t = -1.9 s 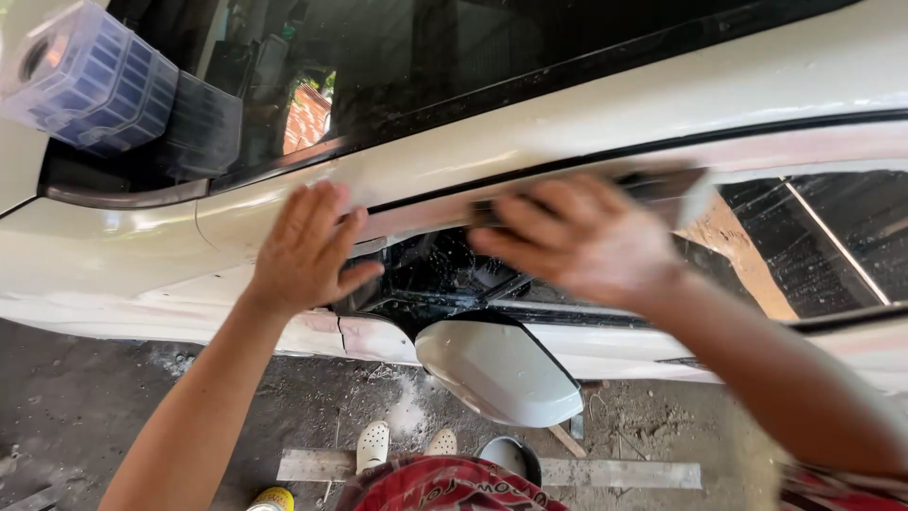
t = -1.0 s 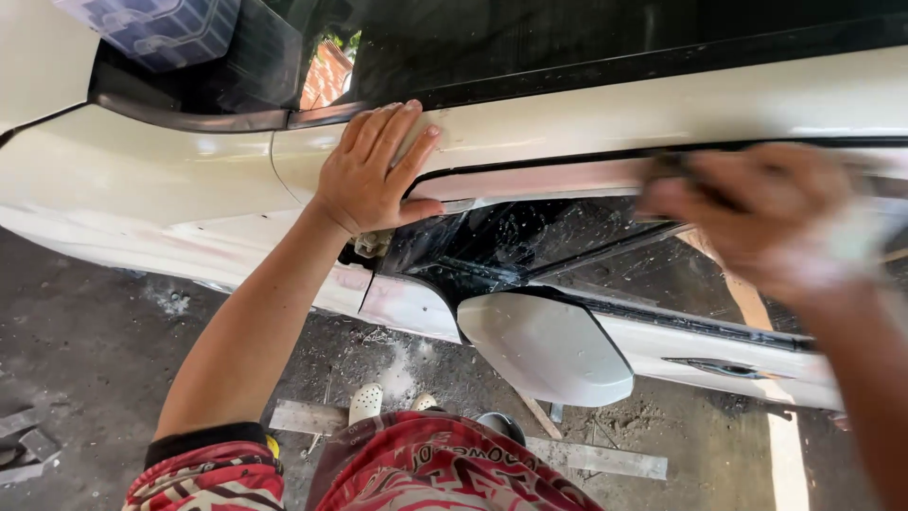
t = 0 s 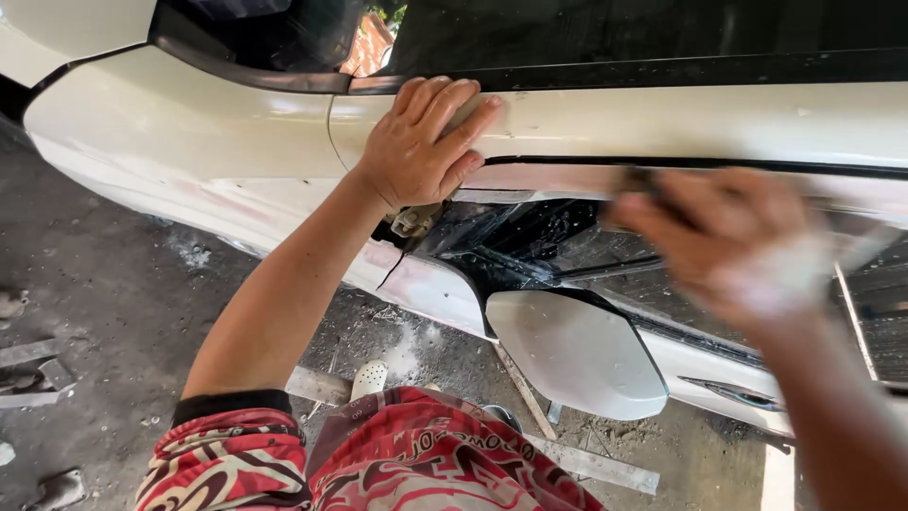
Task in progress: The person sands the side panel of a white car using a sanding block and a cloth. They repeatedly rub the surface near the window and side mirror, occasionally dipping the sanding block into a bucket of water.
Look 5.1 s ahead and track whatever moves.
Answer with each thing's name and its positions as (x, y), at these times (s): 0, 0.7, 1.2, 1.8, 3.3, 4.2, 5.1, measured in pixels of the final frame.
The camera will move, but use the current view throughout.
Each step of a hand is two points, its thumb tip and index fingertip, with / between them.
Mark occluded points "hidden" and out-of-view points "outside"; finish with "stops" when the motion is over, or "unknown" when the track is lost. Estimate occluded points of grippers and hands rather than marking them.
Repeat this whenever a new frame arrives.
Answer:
sanding block wrapped in dark sandpaper: (745, 216) (647, 194) (679, 189) (768, 197) (735, 188) (637, 187) (601, 173)
left hand: (481, 155)/(497, 100) (487, 141)/(499, 88) (492, 137)/(502, 87) (480, 130)/(495, 89) (463, 87)/(464, 87) (454, 81)/(453, 86) (478, 69)/(470, 68)
right hand: (644, 218)/(624, 191) (624, 202)/(558, 180) (624, 201)/(564, 169) (673, 189)/(621, 173) (642, 183)/(590, 170) (576, 185)/(516, 173) (564, 190)/(518, 156)

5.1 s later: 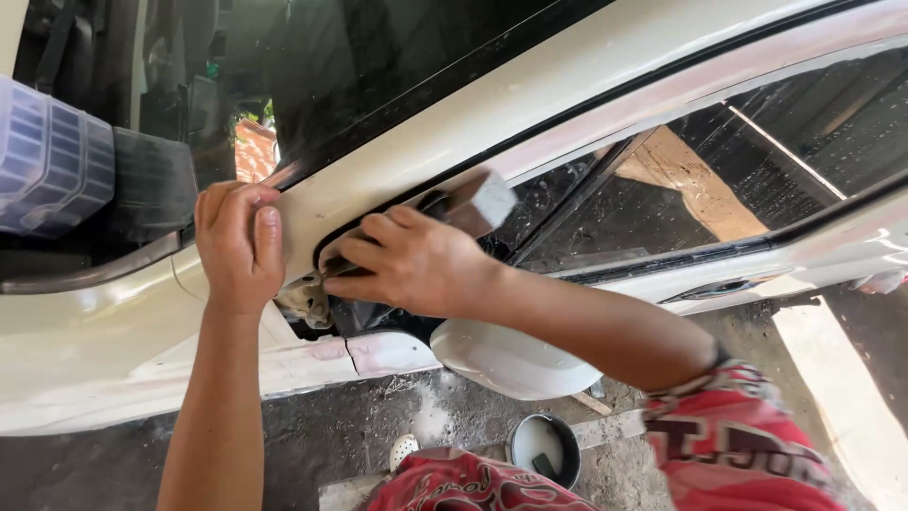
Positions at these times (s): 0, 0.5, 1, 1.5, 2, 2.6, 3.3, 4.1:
sanding block wrapped in dark sandpaper: (426, 227) (455, 198) (479, 212) (518, 220) (475, 267) (715, 300) (709, 269) (701, 207)
left hand: (270, 203)/(270, 199) (265, 204)/(261, 201) (262, 207)/(259, 203) (253, 207)/(257, 204) (353, 286)/(353, 250) (689, 179)/(765, 72) (541, 240)/(539, 186) (673, 326)/(685, 231)
right hand: (402, 259)/(345, 253) (444, 199)/(397, 191) (434, 235)/(406, 223) (478, 213)/(468, 193) (443, 286)/(393, 275) (692, 314)/(736, 283) (700, 272)/(759, 241) (654, 225)/(753, 198)

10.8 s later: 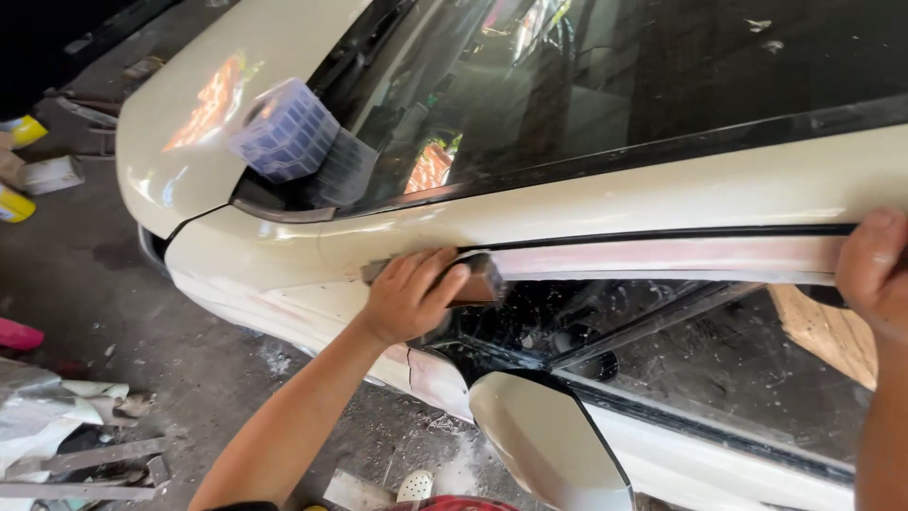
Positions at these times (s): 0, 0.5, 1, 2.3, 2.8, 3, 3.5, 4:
sanding block wrapped in dark sandpaper: (440, 280) (431, 270) (439, 276) (591, 263) (555, 254) (418, 286) (452, 271) (470, 269)
left hand: (456, 277)/(465, 263) (457, 268)/(467, 252) (467, 272)/(475, 251) (623, 254)/(629, 237) (571, 269)/(608, 237) (431, 305)/(440, 270) (469, 285)/(493, 250) (476, 278)/(498, 253)

